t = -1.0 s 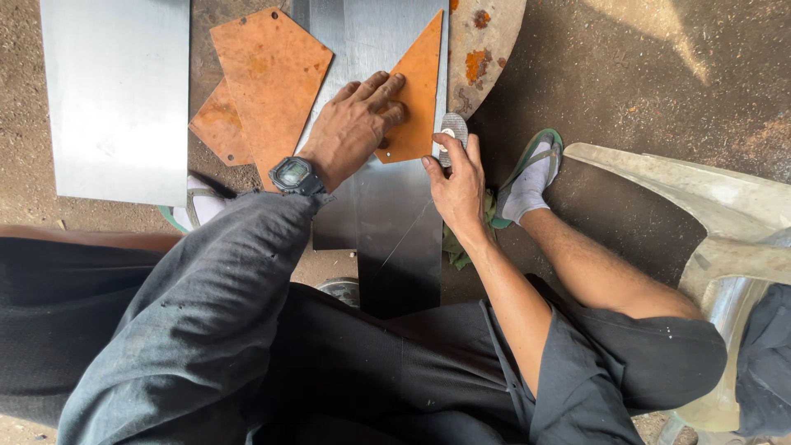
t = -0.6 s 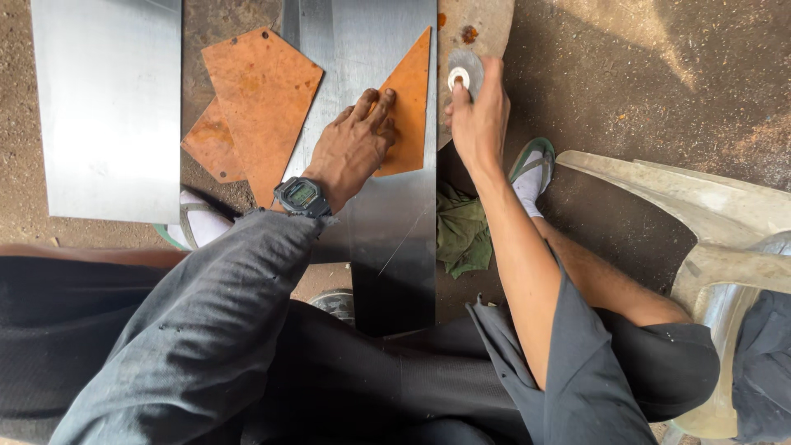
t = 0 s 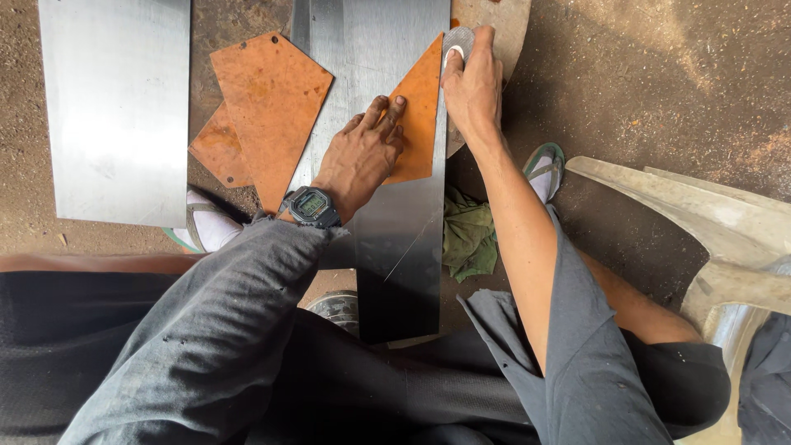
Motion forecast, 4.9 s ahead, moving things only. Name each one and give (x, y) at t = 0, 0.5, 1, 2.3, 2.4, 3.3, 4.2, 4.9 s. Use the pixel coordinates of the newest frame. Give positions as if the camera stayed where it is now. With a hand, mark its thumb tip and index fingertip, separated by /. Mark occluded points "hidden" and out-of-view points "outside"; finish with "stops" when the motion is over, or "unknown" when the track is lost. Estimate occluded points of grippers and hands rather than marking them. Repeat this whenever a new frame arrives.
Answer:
orange kite-shaped template: (414, 121) (416, 122) (414, 121) (411, 122) (413, 122) (425, 163) (430, 151) (396, 138)
small gray cutting disc with white center: (456, 53) (456, 54) (443, 170) (442, 180) (453, 178) hidden (395, 193) (339, 137)
left hand: (380, 155)/(393, 135) (375, 157)/(393, 136) (376, 156)/(389, 139) (373, 156)/(376, 148) (374, 156)/(381, 149) (417, 129)/(414, 129) (413, 137)/(407, 135) (393, 164)/(439, 138)
right hand: (454, 49)/(469, 38) (454, 53)/(470, 43) (441, 172)/(453, 168) (465, 181)/(455, 182) (466, 185)/(470, 186) (380, 193)/(380, 184) (405, 208)/(409, 212) (367, 126)/(338, 126)

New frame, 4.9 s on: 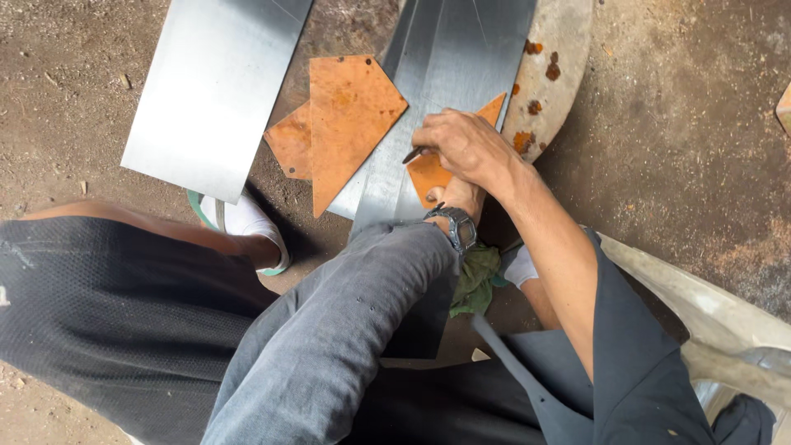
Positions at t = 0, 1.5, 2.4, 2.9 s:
orange kite-shaped template: (442, 166) (439, 160) (459, 227) (420, 229)
small gray cutting disc with white center: (417, 153) hidden (480, 265) (468, 279)
left hand: (435, 188)/(479, 176) (445, 190)/(450, 173) (427, 255)/(441, 245) (396, 258)/(389, 224)
right hand: (443, 150)/(419, 144) (449, 129)/(458, 142) (468, 265)/(472, 256) (452, 282)/(451, 273)

